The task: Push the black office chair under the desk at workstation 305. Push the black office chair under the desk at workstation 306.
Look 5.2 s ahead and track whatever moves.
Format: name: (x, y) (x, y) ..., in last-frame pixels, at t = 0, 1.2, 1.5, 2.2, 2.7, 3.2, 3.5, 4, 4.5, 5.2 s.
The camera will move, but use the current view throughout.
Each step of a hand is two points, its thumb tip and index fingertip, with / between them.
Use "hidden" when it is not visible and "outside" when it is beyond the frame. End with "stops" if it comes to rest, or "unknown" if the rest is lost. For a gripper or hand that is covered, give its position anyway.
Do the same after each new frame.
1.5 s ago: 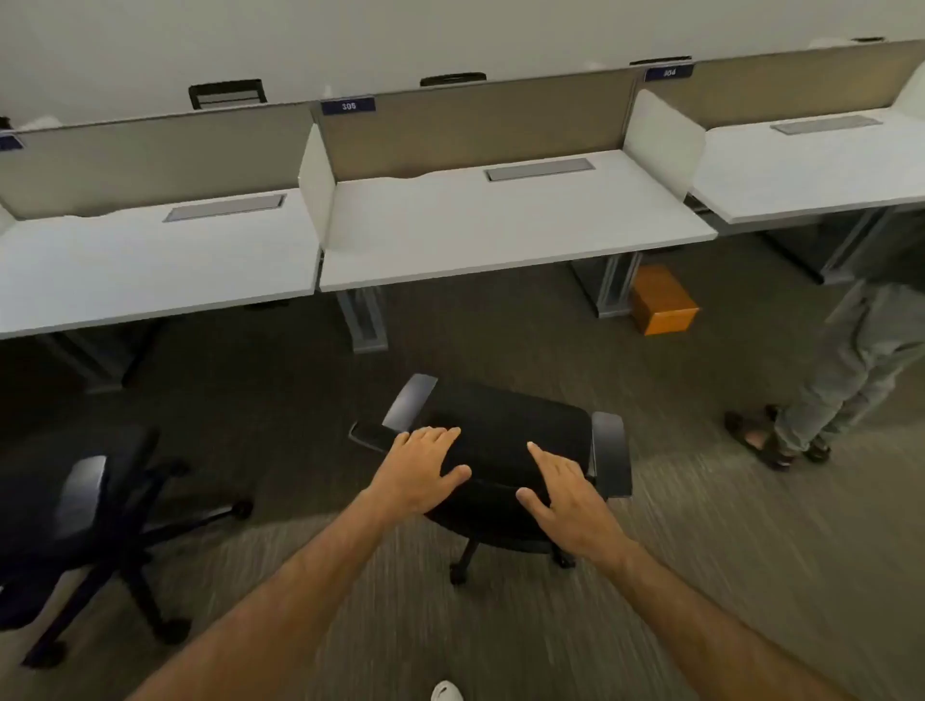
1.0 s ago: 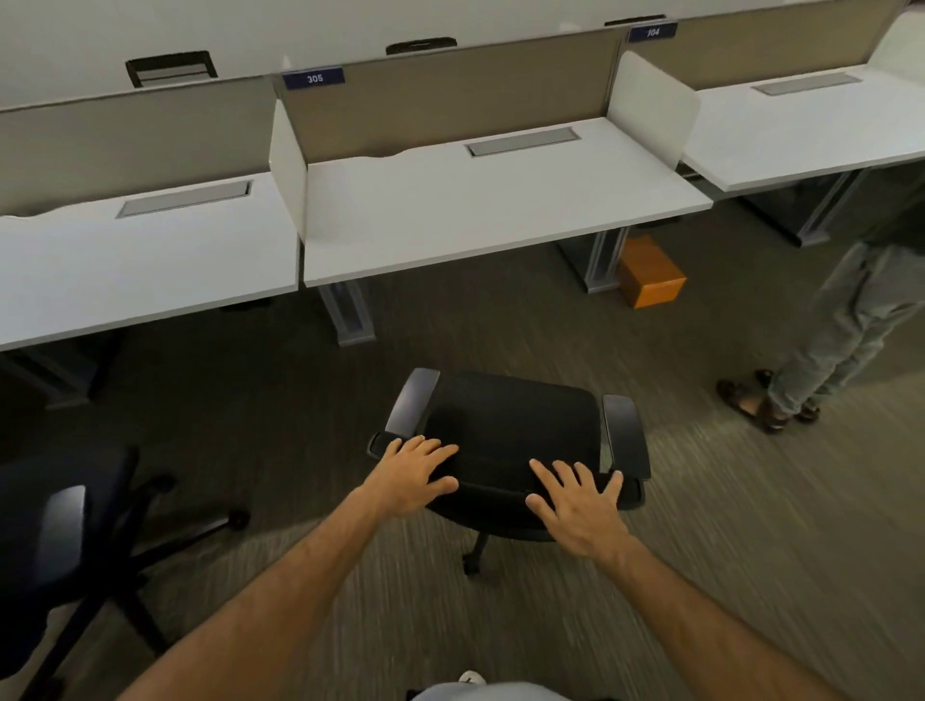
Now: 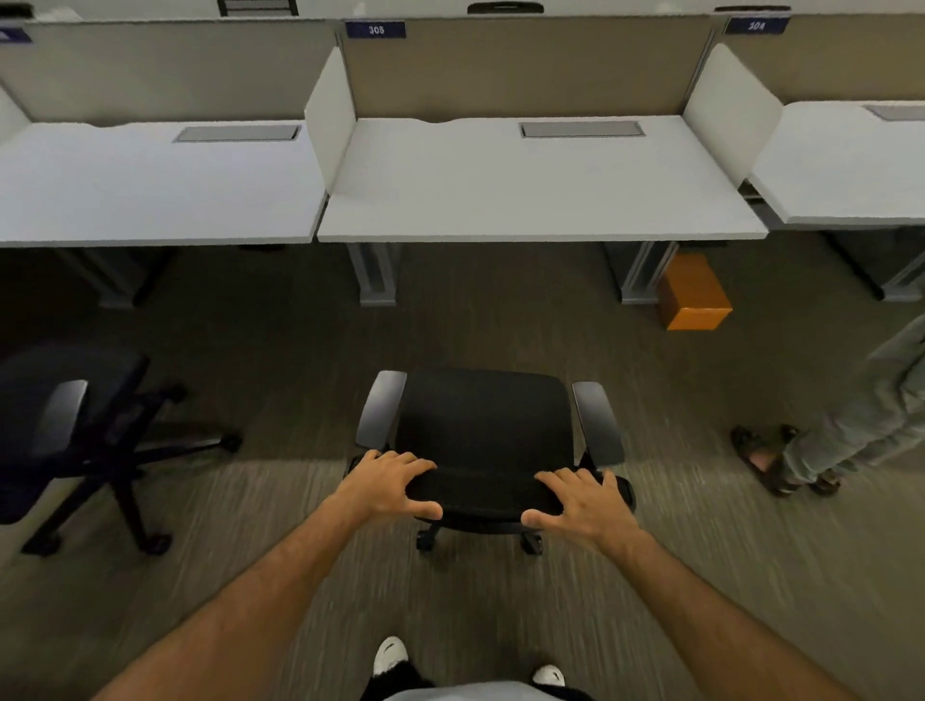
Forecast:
black mesh-back office chair: (484, 448) (497, 329) (513, 290) (542, 249) (542, 244) (508, 233) (520, 326) stops
left hand: (445, 509)/(433, 465) (471, 365)/(460, 349) (488, 324)/(475, 312) (526, 276)/(508, 273) (528, 266)/(510, 263) (460, 248)/(449, 246) (332, 261)/(317, 260) (93, 320)/(66, 330) outside outside
right hand: (526, 510)/(540, 474) (533, 368)/(548, 356) (545, 325)/(558, 319) (577, 273)/(582, 274) (578, 262)/(584, 262) (499, 236)/(495, 231) (369, 231)/(363, 233) (115, 275)/(102, 283) outside outside

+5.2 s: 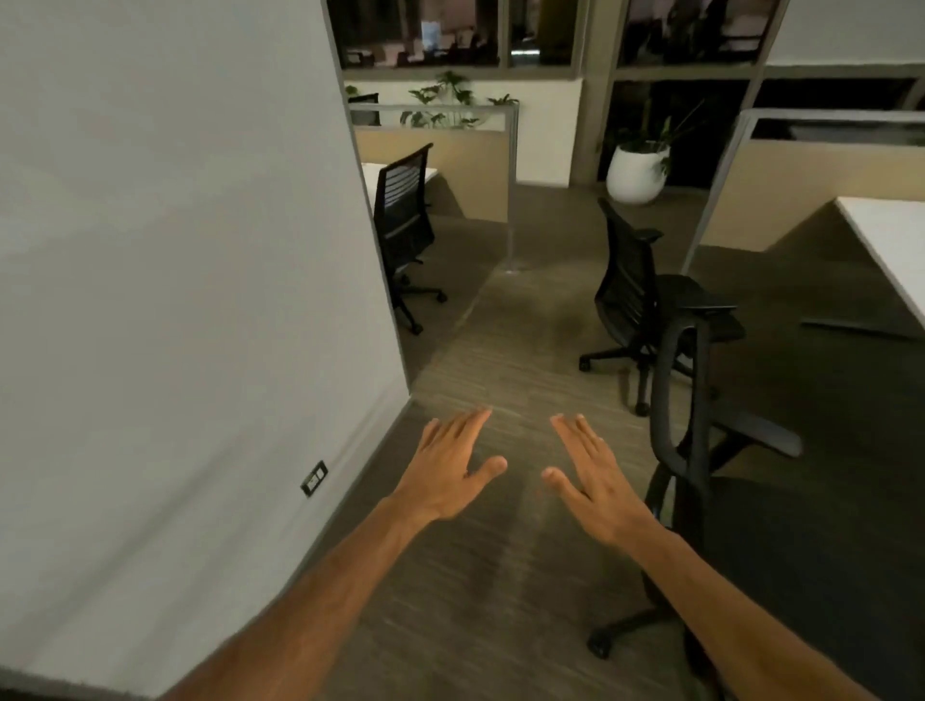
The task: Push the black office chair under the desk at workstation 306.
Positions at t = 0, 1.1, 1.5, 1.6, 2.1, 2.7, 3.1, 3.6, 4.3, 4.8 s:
black office chair with gray trim: (752, 528) (752, 528) (752, 528) (752, 528) (708, 380) (738, 387) (785, 409) (882, 441) outside outside
left hand: (502, 451)/(486, 402) (711, 326)/(730, 309) (710, 361)/(741, 362) (705, 361)/(731, 372) (684, 363)/(711, 381) (715, 369)/(740, 388) (759, 387)/(783, 408) (850, 416)/(871, 431) outside outside
right hand: (545, 464)/(556, 412) (731, 337)/(760, 324) (716, 367)/(756, 377) (692, 384)/(730, 397) (674, 384)/(710, 415) (707, 388)/(738, 427) (753, 418)/(789, 454) (861, 450)/(898, 489) outside outside

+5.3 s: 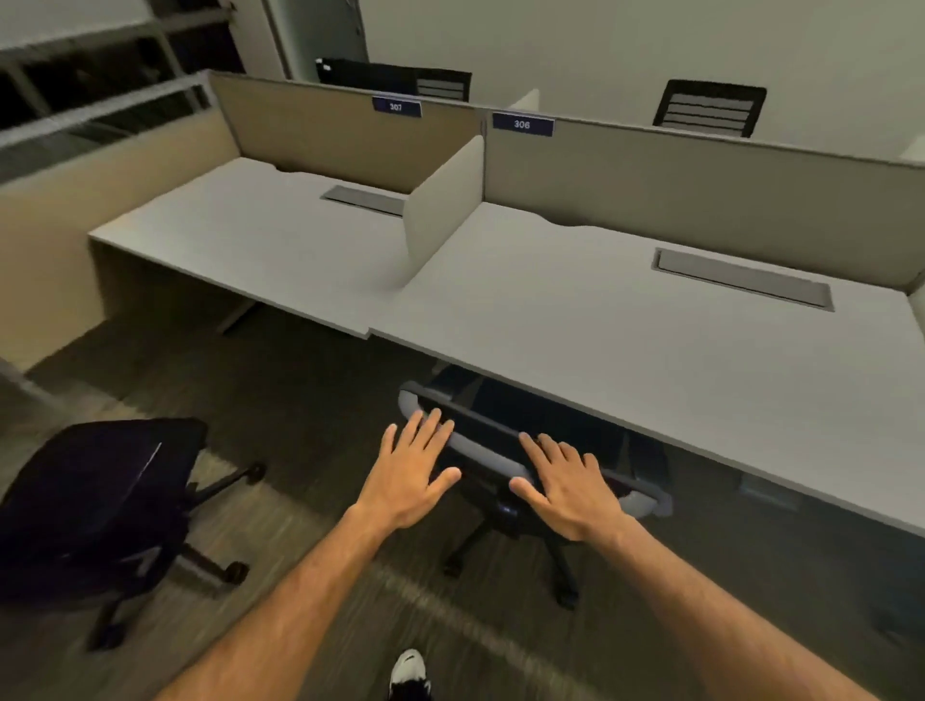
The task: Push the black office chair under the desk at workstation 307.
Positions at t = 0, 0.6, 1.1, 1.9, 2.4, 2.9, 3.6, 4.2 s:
black mesh-back office chair: (101, 513) (101, 513) (101, 513) (101, 513) (101, 513) outside outside outside
left hand: (456, 467)/(447, 420) (63, 672)/outside outside outside outside outside outside outside
right hand: (514, 476)/(525, 434) (86, 645)/(82, 556) outside outside outside outside outside outside

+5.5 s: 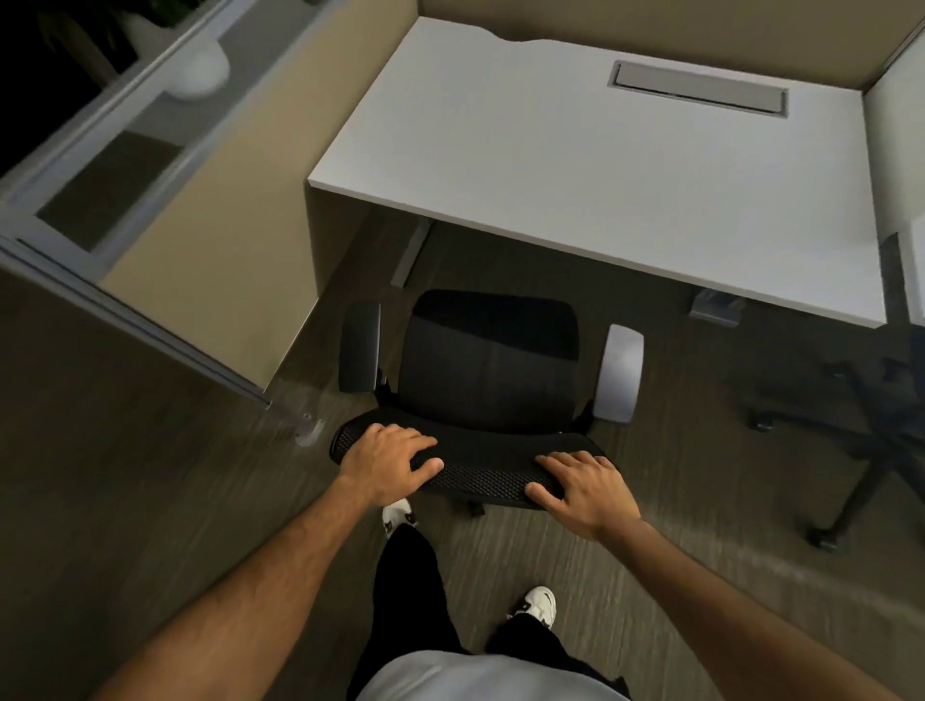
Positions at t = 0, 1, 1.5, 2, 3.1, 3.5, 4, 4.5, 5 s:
black mesh-back office chair: (484, 397) (475, 344) (490, 335) (513, 324) (530, 330) (530, 330) (530, 330) hidden hidden
left hand: (437, 452)/(429, 431) (399, 337)/(404, 327) (439, 304)/(440, 303) (492, 283)/(486, 280) (522, 191)/(526, 180) (628, 215)/(662, 164) outside unknown
right hand: (526, 475)/(536, 450) (463, 373)/(487, 368) (514, 339)/(529, 338) (570, 306)/(577, 309) (600, 240)/(623, 222) (726, 303)/(805, 265) outside unknown

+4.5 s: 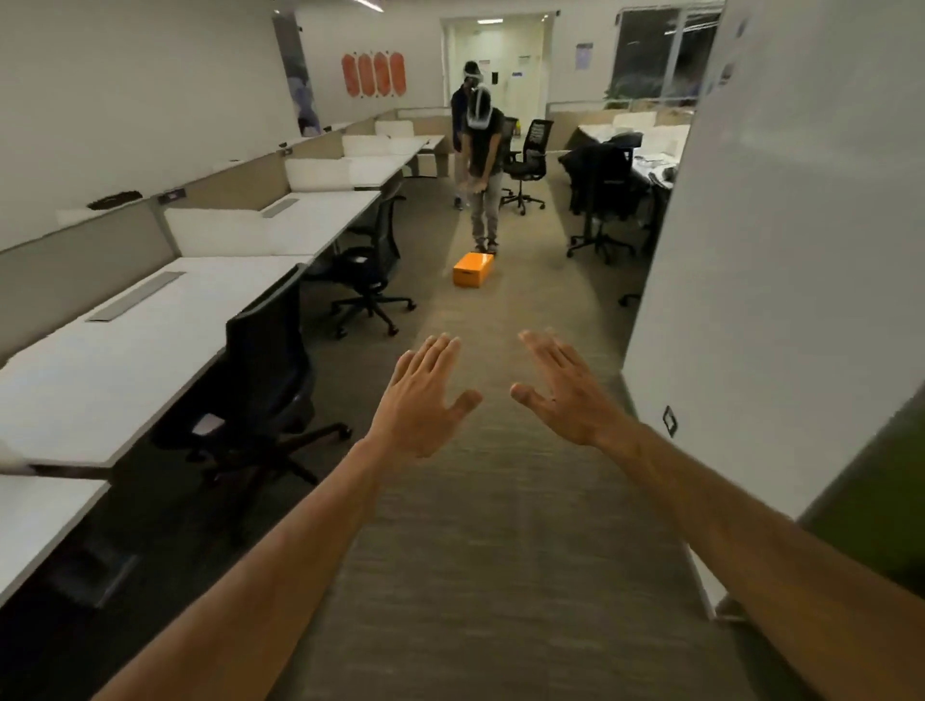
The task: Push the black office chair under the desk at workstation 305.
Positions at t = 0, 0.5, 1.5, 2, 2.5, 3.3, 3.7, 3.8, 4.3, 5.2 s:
left hand: (476, 385)/(451, 331) (583, 351)/(568, 317) (559, 235)/(548, 226) (523, 212)/(514, 206) (510, 191)/(504, 187) (490, 173)/(483, 172) (474, 162)/(468, 161) (468, 160)/(461, 160) (427, 162)/(418, 161) (398, 191)/(388, 191)
right hand: (510, 382)/(522, 329) (600, 348)/(613, 313) (563, 241)/(568, 227) (531, 212)/(533, 207) (518, 196)/(522, 190) (496, 180)/(496, 174) (480, 161)/(481, 160) (473, 157)/(474, 158) (434, 163)/(428, 160) (401, 184)/(393, 186)

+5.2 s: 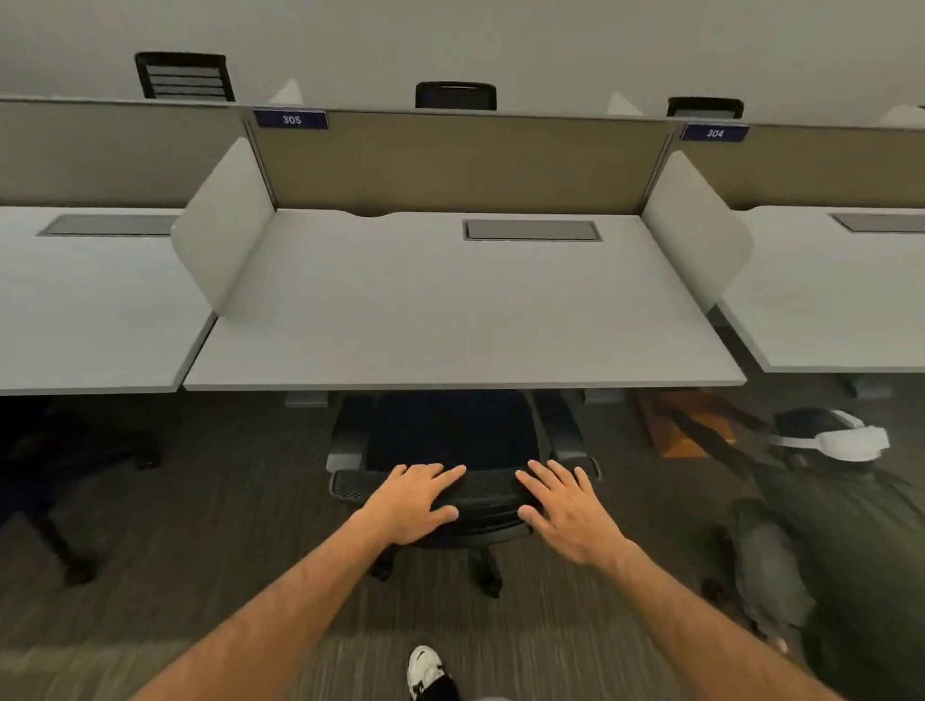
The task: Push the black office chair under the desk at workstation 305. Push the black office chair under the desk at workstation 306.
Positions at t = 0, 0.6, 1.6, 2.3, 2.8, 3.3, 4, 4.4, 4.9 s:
black mesh-back office chair: (455, 470) (460, 458) (488, 415) (483, 402) (458, 413) (458, 413) hidden hidden hidden
left hand: (457, 510)/(461, 463) (462, 479)/(466, 435) (476, 382)/(462, 376) (458, 375)/(443, 368) (333, 464)/(293, 450) outside outside unknown
right hand: (523, 503)/(521, 467) (504, 445)/(515, 445) (523, 372)/(532, 378) (516, 370)/(520, 371) (400, 413)/(379, 391) (107, 687)/(38, 658) outside outside outside

